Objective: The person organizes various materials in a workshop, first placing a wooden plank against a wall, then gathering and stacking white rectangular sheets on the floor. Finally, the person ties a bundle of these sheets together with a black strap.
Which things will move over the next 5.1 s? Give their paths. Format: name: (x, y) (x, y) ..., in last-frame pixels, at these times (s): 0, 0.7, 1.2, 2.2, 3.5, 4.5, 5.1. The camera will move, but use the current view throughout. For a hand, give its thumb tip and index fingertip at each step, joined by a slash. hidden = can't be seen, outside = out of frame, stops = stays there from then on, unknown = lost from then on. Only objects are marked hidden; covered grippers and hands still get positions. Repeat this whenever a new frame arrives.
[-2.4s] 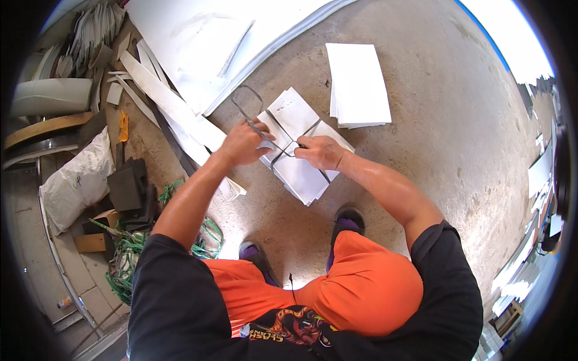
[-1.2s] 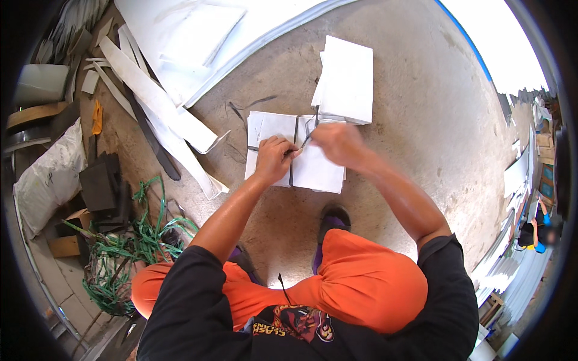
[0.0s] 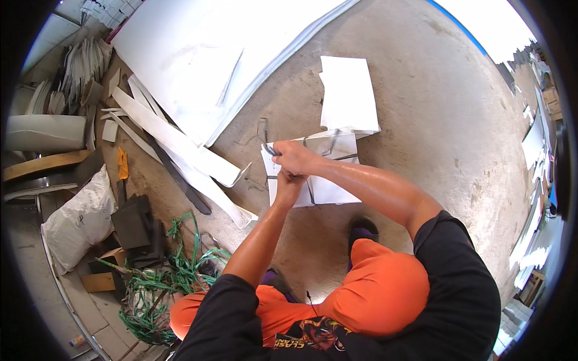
bundle of white sheets: (310, 170) (312, 170) (312, 169) (311, 170) (305, 156) (292, 163) (293, 165)
black strap: (294, 161) (300, 163) (310, 163) (306, 163) (297, 162) stops
left hand: (306, 171)/(303, 169) (308, 164)/(310, 168) (313, 160)/(311, 166) (310, 161)/(312, 164) (268, 152)/(281, 163) (294, 164)/(284, 162) (294, 165)/(285, 163)
right hand: (274, 157)/(279, 159) (302, 161)/(307, 148) (321, 170)/(326, 170) (317, 160)/(321, 160) (300, 171)/(302, 178) (292, 197)/(295, 193) (295, 173)/(302, 169)

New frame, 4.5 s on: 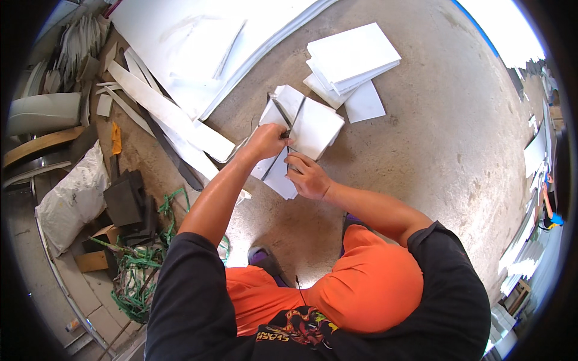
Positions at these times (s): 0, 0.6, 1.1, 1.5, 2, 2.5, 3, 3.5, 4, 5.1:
left hand: (292, 142)/(282, 139) (293, 143)/(283, 141) (295, 141)/(286, 141) (296, 145)/(288, 145) (293, 146)/(291, 145) (285, 147)/(279, 134) (289, 152)/(284, 142) (289, 142)/(291, 146) (290, 139)/(292, 147) (294, 145)/(292, 152)
right hand: (289, 176)/(292, 172) (293, 152)/(300, 148) (302, 148)/(304, 145) (300, 149)/(306, 144) (305, 138)/(300, 135) (297, 135)/(299, 133) (297, 133)/(299, 132) (303, 134)/(302, 122) (307, 134)/(309, 92) (283, 134)/(281, 118)

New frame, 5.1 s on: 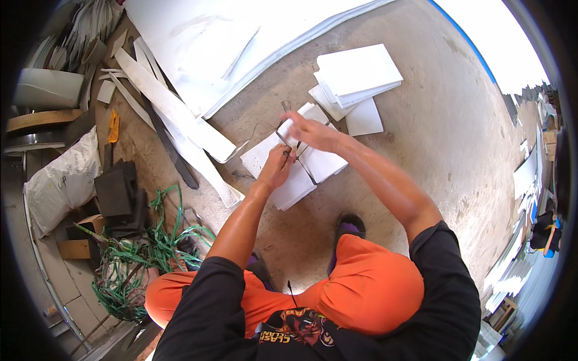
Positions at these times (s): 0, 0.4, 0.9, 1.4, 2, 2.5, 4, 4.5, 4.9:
bundle of white sheets: (296, 156) (296, 156) (294, 156) (292, 157) (293, 155) (294, 157) (291, 155) (285, 153) (288, 145)
black strap: (294, 150) (304, 152) (292, 155) (292, 157) (289, 157) (294, 159) (292, 154) (295, 164) (293, 162)
left hand: (290, 154)/(288, 161) (292, 152)/(289, 162) (291, 153)/(290, 160) (291, 154)/(289, 156) (288, 156)/(290, 153) (289, 156)/(290, 156) (269, 153)/(269, 154) (259, 186)/(248, 178) (274, 181)/(260, 170)
right hand: (282, 142)/(281, 126) (392, 117)/(402, 123) (292, 156)/(292, 146) (296, 163)/(301, 159) (293, 158)/(293, 153) (302, 159)/(305, 157) (314, 131)/(319, 122) (317, 147)/(322, 117) (320, 152)/(319, 127)

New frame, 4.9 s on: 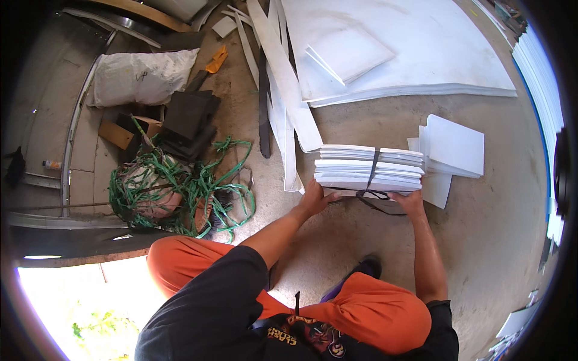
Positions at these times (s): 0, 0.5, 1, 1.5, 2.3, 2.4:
bundle of white sheets: (369, 172) (333, 56) (258, 62) (254, 67) (233, 69) (233, 69)
black strap: (365, 190) (325, 67) (256, 58) (250, 63) (230, 61) (230, 61)
left hand: (340, 194)/(335, 177) (244, 44)/(261, 38) (213, 88)/(218, 88) (205, 105)/(194, 99) (209, 108)/(198, 101) (209, 108)/(198, 101)
right hand: (390, 195)/(402, 174) (381, 74)/(389, 60) (268, 50)/(278, 51) (255, 74)/(281, 78) (208, 87)/(201, 79) (208, 88)/(201, 79)

